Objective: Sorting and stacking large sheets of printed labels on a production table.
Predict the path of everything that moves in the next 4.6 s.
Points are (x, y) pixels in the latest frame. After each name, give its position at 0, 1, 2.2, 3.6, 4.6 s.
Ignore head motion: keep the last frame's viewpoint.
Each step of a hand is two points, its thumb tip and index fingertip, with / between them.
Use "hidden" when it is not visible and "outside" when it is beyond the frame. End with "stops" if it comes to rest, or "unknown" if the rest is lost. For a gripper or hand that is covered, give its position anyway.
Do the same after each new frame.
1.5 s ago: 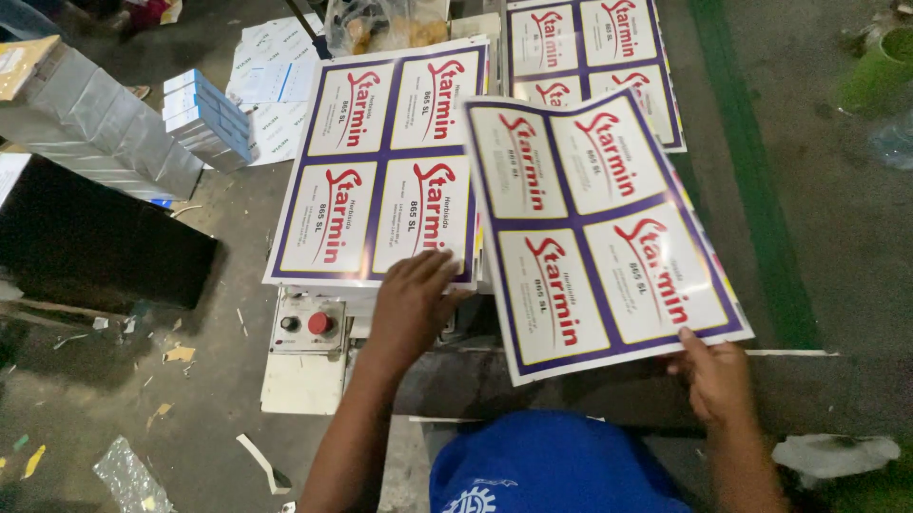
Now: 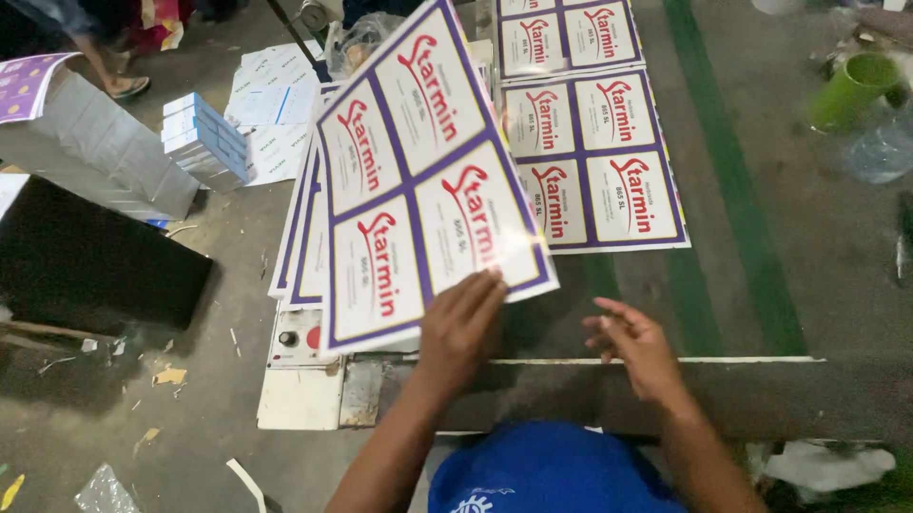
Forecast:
purple Starmin label sheet: (421, 185) (628, 267) (568, 74) stops
purple Starmin label sheet: hidden (387, 175) (438, 230) (612, 264) (577, 60)
left hand: (502, 307)/(499, 285) (419, 298)/(414, 282) (511, 324)/(508, 312) (412, 290)/(411, 283) (369, 225)/(367, 234)
right hand: (606, 319)/(597, 303) (745, 369)/(745, 362) (596, 328)/(586, 309) (693, 372)/(692, 368) (666, 330)/(662, 313)

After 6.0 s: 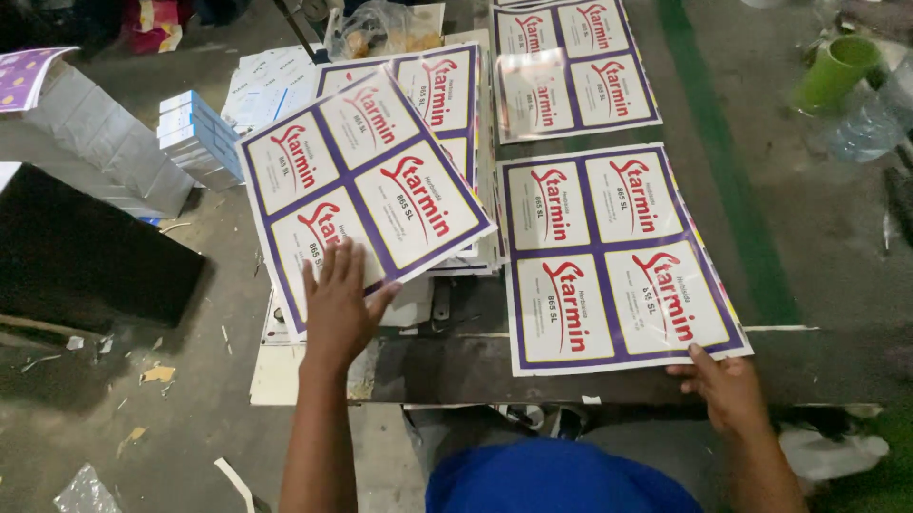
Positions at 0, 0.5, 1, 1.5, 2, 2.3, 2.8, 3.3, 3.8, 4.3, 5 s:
purple Starmin label sheet: (616, 254) (594, 194) (601, 87) (601, 87) (601, 87) (601, 87) (601, 87) (601, 87) (601, 87) hidden hidden
purple Starmin label sheet: (354, 188) (352, 201) (499, 211) (719, 267) (675, 259) (639, 240) (609, 170) stops
purple Starmin label sheet: hidden (415, 97) (415, 97) (415, 97) (394, 153) (389, 156) (386, 166) (465, 228) (555, 265) (643, 281) (609, 212)
purple Starmin label sheet: hidden hidden hidden hidden hidden hidden hidden (389, 131) (389, 131) (435, 139) (444, 179)
left hand: (397, 284)/(357, 244) (394, 279)/(390, 267) (509, 332)/(513, 312) (484, 302)/(475, 281) (433, 271)/(428, 259) (418, 253)/(413, 249) (409, 268)/(406, 258) (567, 344)/(558, 316) (443, 272)/(421, 241) (428, 256)/(422, 247) (436, 288)/(433, 279)
right hand: (694, 350)/(691, 343) (654, 268)/(648, 264) (574, 338)/(567, 308) (662, 348)/(656, 341) (714, 380)/(709, 375) (670, 349)/(665, 345) (663, 324)/(653, 321) (582, 319)/(568, 314) (688, 359)/(683, 356) (767, 397)/(760, 391) (689, 305)/(684, 304)

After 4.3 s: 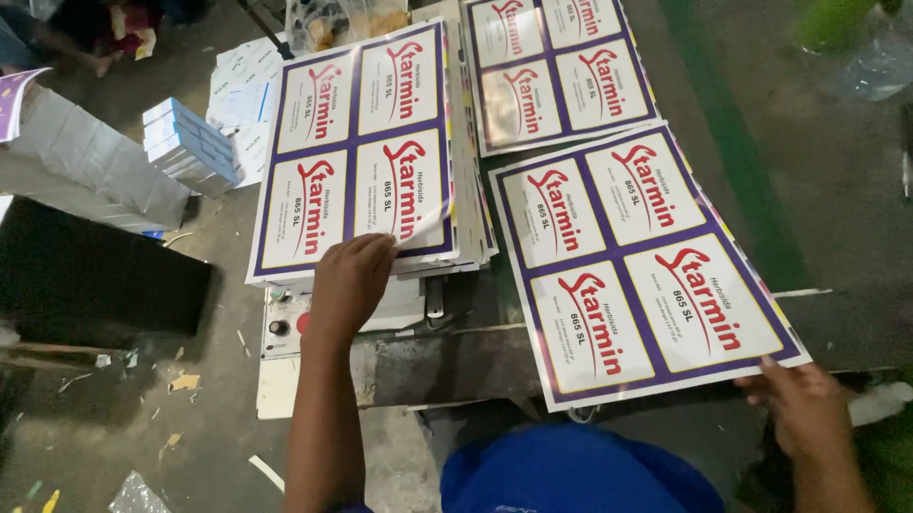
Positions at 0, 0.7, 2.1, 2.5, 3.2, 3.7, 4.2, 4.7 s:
purple Starmin label sheet: (628, 256) (586, 188) (527, 14) (527, 14) (527, 14) (527, 14) (527, 14) hidden
purple Starmin label sheet: (354, 145) (353, 195) (610, 265) (597, 259) (516, 21) stops
purple Starmin label sheet: hidden hidden (341, 151) (347, 154) (349, 204) (405, 222) (529, 246) (607, 245)
purple Starmin label sheet: hidden hidden hidden hidden hidden (323, 142) (323, 142) (342, 148)
left hand: (400, 254)/(393, 245) (407, 288)/(402, 280) (412, 268)/(392, 236) (364, 240)/(360, 241) (415, 298)/(410, 292) (556, 352)/(550, 328) (424, 277)/(411, 256) (403, 263)/(396, 253)
right hand: (766, 361)/(759, 355) (680, 275)/(676, 273) (744, 361)/(738, 351) (727, 359)/(723, 352) (672, 300)/(670, 286) (570, 332)/(559, 322) (685, 343)/(676, 337) (741, 366)/(736, 358)

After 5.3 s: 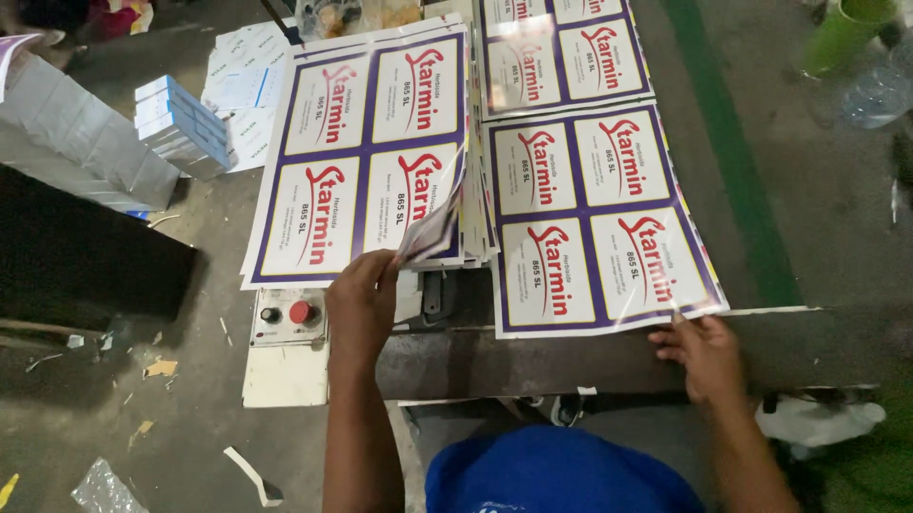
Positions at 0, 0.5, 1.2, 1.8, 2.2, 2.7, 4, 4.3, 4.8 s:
purple Starmin label sheet: (596, 214) (561, 86) (561, 86) (561, 86) (561, 86) (561, 86) (561, 86) (561, 86) hidden
purple Starmin label sheet: (364, 157) (381, 160) (547, 220) (639, 265) (630, 249) (589, 217) (559, 32) stops
purple Starmin label sheet: hidden hidden (377, 176) (379, 177) (375, 189) (373, 195) (531, 172) (622, 209) (593, 219)
purple Starmin label sheet: hidden hidden hidden hidden hidden hidden (367, 194) (383, 184) (364, 173)
left hand: (398, 259)/(394, 257) (445, 272)/(441, 263) (469, 307)/(465, 288) (404, 272)/(393, 269) (390, 279)/(385, 277) (382, 285)/(378, 283) (518, 308)/(510, 281) (445, 280)/(421, 245) (436, 296)/(432, 273)
right hand: (678, 316)/(673, 311) (624, 332)/(615, 313) (661, 330)/(652, 321) (741, 385)/(735, 378) (733, 375)/(733, 359) (677, 318)/(670, 314) (621, 299)/(615, 294) (689, 328)/(683, 322) (670, 342)/(662, 337)

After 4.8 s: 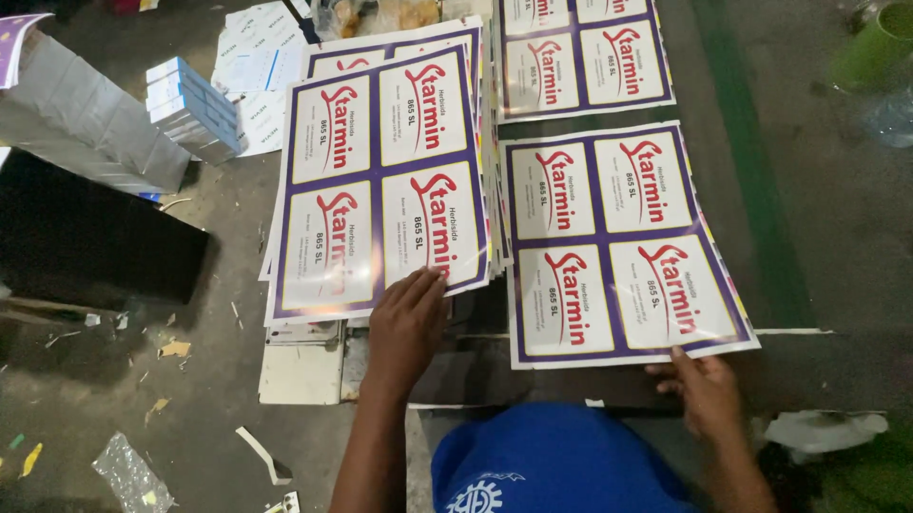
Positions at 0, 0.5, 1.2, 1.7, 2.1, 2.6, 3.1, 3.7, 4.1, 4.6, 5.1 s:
purple Starmin label sheet: (616, 239) outside outside outside outside outside outside outside outside hidden hidden
purple Starmin label sheet: (378, 178) (366, 191) (493, 234) (616, 259) (612, 256) (596, 206) (567, 65) stops
purple Starmin label sheet: hidden hidden (330, 148) (373, 165) (370, 160) (384, 173) (464, 219) (589, 217) (635, 265) (607, 249) (555, 73)
purple Starmin label sheet: hidden hidden hidden hidden hidden hidden (331, 150) (331, 150) (353, 161) (360, 159) (357, 154)
left hand: (445, 300)/(442, 276) (427, 295)/(424, 278) (526, 334)/(514, 302) (431, 299)/(415, 267) (414, 274)/(406, 263) (425, 282)/(419, 272) (562, 336)/(561, 323) (453, 287)/(432, 255) (426, 278)/(420, 263) (390, 252)/(383, 251) (321, 237)/(314, 230)
right hand: (678, 350)/(669, 344) (654, 284)/(644, 286) (615, 314)/(606, 305) (711, 363)/(707, 356) (710, 371)/(702, 365) (684, 302)/(680, 303) (597, 335)/(586, 311) (679, 327)/(671, 322) (724, 367)/(719, 364) (695, 356)/(689, 350) (688, 304)/(679, 299)

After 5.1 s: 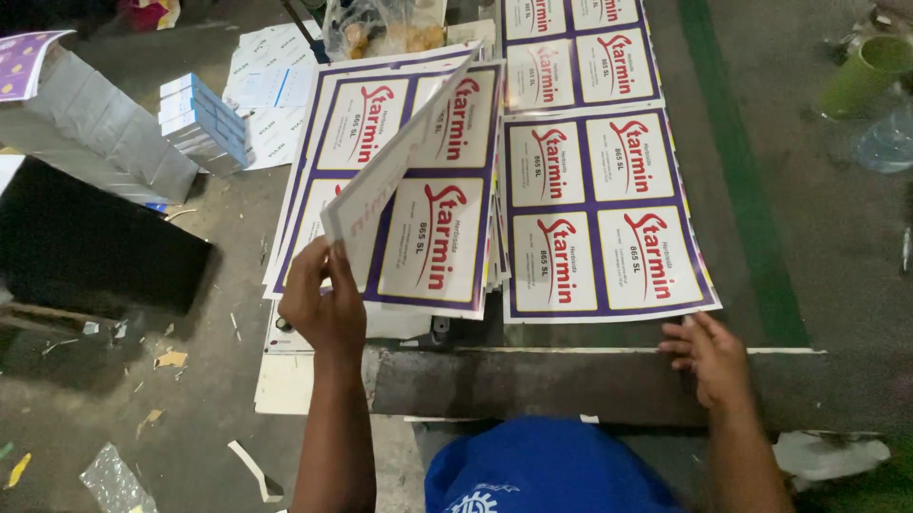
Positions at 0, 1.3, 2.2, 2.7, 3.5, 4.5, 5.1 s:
purple Starmin label sheet: (378, 164) (617, 267) (594, 236) (567, 92) stops
purple Starmin label sheet: hidden (397, 179) (391, 189) (437, 220) (600, 263) (603, 244) (604, 177)
purple Starmin label sheet: hidden hidden hidden (348, 120) (376, 161) (401, 194) (451, 223)
left hand: (335, 244)/(329, 237) (451, 323)/(420, 265) (412, 289)/(407, 279) (506, 321)/(504, 304) (438, 294)/(420, 249) (439, 292)/(435, 288) (531, 340)/(529, 330)
right hand: (688, 320)/(679, 315) (725, 374)/(721, 368) (682, 334)/(678, 328) (618, 341)/(609, 324) (691, 353)/(687, 353) (678, 341)/(678, 334) (609, 343)/(601, 323)

